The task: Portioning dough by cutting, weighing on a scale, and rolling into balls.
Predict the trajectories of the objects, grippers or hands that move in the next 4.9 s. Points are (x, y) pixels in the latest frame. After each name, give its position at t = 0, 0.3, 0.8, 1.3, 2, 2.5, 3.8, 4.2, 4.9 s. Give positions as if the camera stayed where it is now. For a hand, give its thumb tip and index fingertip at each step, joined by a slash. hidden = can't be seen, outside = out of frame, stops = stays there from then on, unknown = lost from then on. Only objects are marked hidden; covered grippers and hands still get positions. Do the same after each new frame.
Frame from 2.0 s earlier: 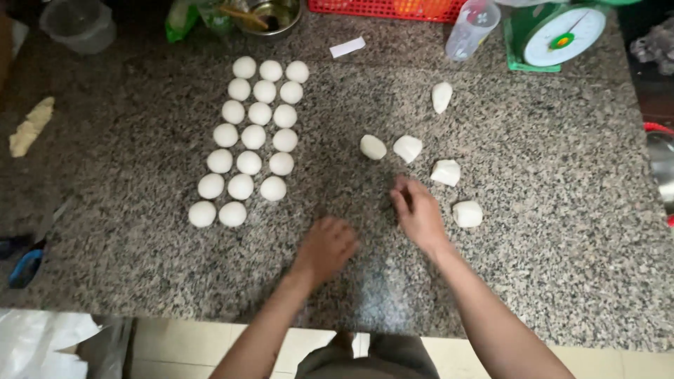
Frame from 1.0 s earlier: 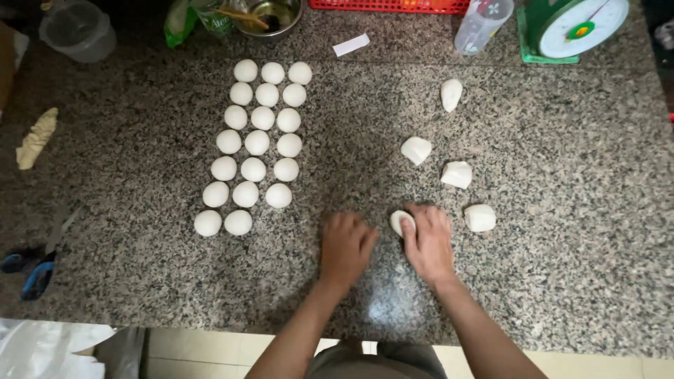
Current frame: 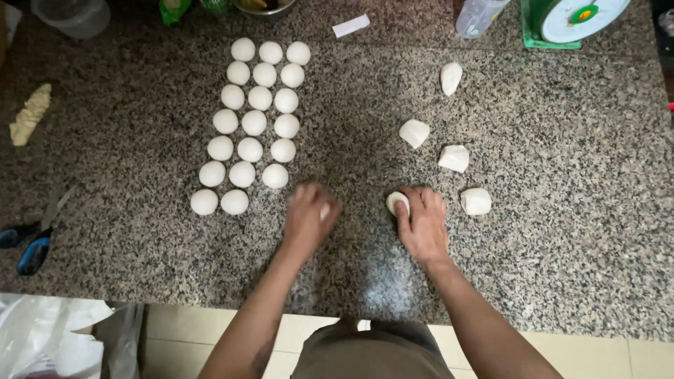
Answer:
white dough piece: (323, 212) (321, 210) (318, 207) (318, 210) (318, 215) hidden (270, 200) stops
white dough piece: (397, 203) (397, 204) (399, 203) (398, 204) (399, 203) (398, 203) (387, 222) hidden hidden
white dough piece: (476, 201) (476, 201) (476, 201) (476, 201) (476, 201) (476, 201) (476, 201) (484, 199) (401, 211)
left hand: (339, 199)/(326, 213) (356, 229)/(346, 240) (337, 199)/(324, 202) (352, 205)/(342, 215) (331, 201)/(323, 207) (347, 238)/(333, 246) (286, 206)/(263, 185) (395, 244)/(383, 241) (368, 201)/(355, 212)
right hand: (397, 203)/(400, 191) (397, 203)/(400, 190) (398, 203)/(399, 191) (398, 202)/(399, 191) (399, 201)/(400, 193) (400, 201)/(400, 192) (378, 220)/(390, 206) (441, 194)/(441, 185) (401, 207)/(406, 195)

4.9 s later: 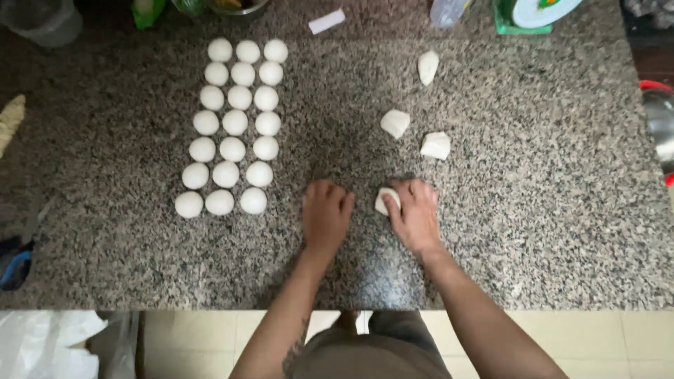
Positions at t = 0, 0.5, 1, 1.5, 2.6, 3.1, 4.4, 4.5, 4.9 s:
white dough piece: hidden hidden hidden (311, 201) (298, 263) (177, 233) stops
white dough piece: (435, 145) (435, 145) (435, 145) (435, 145) (435, 145) (435, 145) (380, 199) stops
left hand: (352, 193)/(340, 205) (357, 230)/(347, 238) (337, 209)/(326, 220) (325, 185)/(317, 192) (313, 270)/(303, 246) (199, 231)/(160, 213) (353, 198)/(342, 210) (354, 234)/(340, 241) (351, 231)/(338, 243)

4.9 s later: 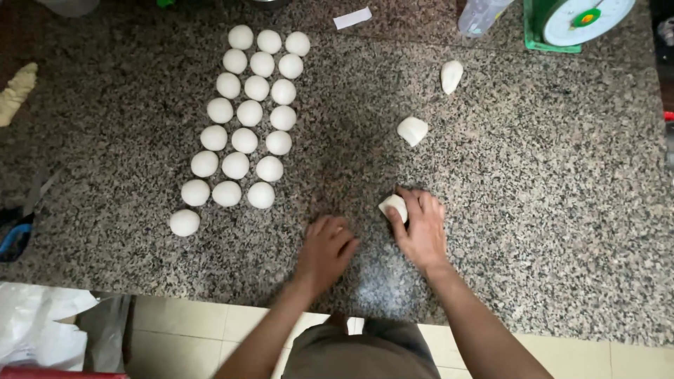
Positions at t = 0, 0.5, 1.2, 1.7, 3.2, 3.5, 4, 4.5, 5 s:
white dough piece: hidden (328, 226) (326, 218) (324, 212) (320, 240) (323, 251) (284, 248) (228, 217) (218, 221)
white dough piece: (393, 207) (392, 207) (394, 208) (394, 206) (392, 207) (394, 207) (392, 207) (394, 205) (335, 226)
left hand: (360, 238)/(345, 248) (352, 215)/(337, 214) (355, 233)/(344, 244) (342, 205)/(331, 207) (337, 235)/(324, 228) (342, 252)/(331, 240) (295, 253)/(281, 229) (240, 224)/(220, 202) (267, 212)/(246, 190)
right hand: (388, 211)/(397, 191) (389, 209)/(398, 192) (389, 210)/(399, 194) (390, 209)/(399, 191) (391, 208)/(398, 192) (392, 208)/(399, 192) (389, 209)/(399, 192) (392, 206)/(400, 194) (331, 220)/(341, 206)

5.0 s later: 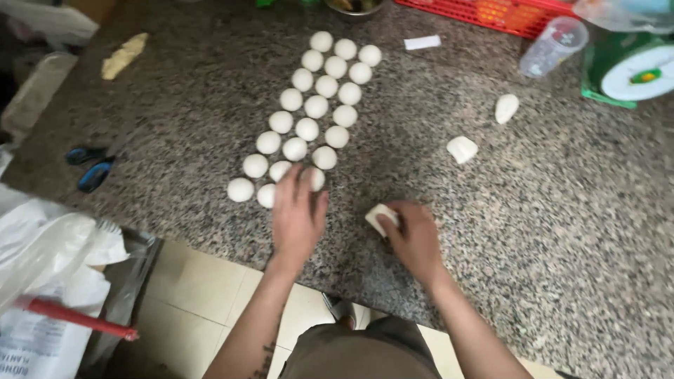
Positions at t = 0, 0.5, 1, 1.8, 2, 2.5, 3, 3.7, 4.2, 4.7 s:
white dough piece: (381, 219) (385, 214) (388, 206) (392, 194) (389, 194) (382, 193) (382, 188) (381, 181) (377, 203) (373, 225)
white dough piece: (461, 149) (462, 148) (440, 203) stops
left hand: (325, 191)/(312, 168) (402, 212)/(385, 211) (409, 193)/(393, 196) (413, 187)/(396, 193) (405, 226)/(387, 236) (398, 186)/(385, 190) (409, 176)/(392, 187) (398, 171)/(388, 175) (413, 202)/(398, 211) (388, 217)/(381, 220)
right hand: (378, 214)/(388, 204) (455, 143)/(480, 130) (442, 203)/(447, 195) stops

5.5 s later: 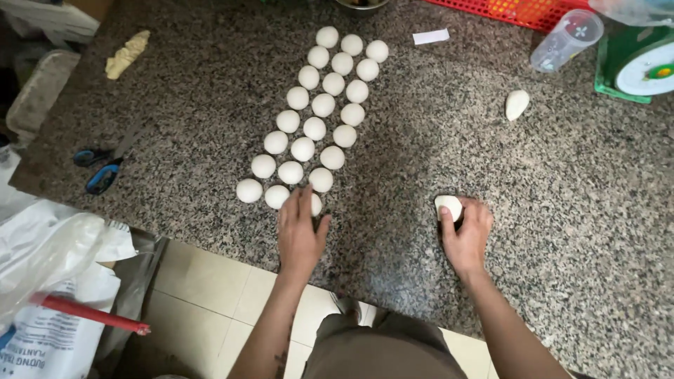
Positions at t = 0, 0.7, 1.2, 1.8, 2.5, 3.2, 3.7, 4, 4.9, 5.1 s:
white dough piece: (448, 207) hidden hidden (408, 189) (398, 221) (391, 216) (386, 212) (385, 211) (382, 206) (386, 216)
white dough piece: (516, 104) (516, 104) (494, 137) (492, 174) stops
left hand: (327, 216)/(309, 187) (476, 194)/(467, 195) (459, 215)/(445, 216) (431, 176)/(417, 180) (421, 215)/(409, 214) (431, 216)/(421, 221) (401, 196)/(394, 209) (417, 222)/(407, 224) (403, 193)/(389, 201) (423, 239)/(408, 233)
right hand: (442, 209)/(456, 202) (525, 120)/(530, 110) (493, 141)/(492, 134) (499, 172)/(493, 168) stops

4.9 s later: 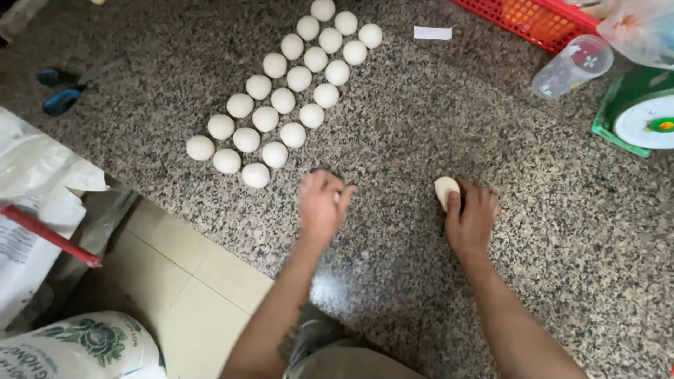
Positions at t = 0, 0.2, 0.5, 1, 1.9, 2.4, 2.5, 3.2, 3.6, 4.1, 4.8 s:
white dough piece: (336, 197) (336, 207) (337, 224) (323, 243) (198, 185) stops
white dough piece: (447, 192) (446, 191) (447, 192) (446, 191) (380, 166) (374, 171) (373, 172) (367, 178) (366, 153) (367, 158) (368, 165)
left hand: (356, 188)/(341, 193) (363, 239)/(351, 229) (363, 239)/(351, 234) (330, 256)/(329, 229) (324, 157)/(327, 137) (397, 208)/(390, 197) (412, 173)/(397, 168) (386, 172)/(376, 176) (388, 151)/(375, 150) (397, 167)/(381, 174) (386, 160)/(374, 163)
right hand: (454, 190)/(459, 183) (454, 191)/(457, 182) (451, 193)/(458, 182) (446, 188)/(456, 179) (386, 168)/(389, 157) (461, 218)/(481, 206) stops

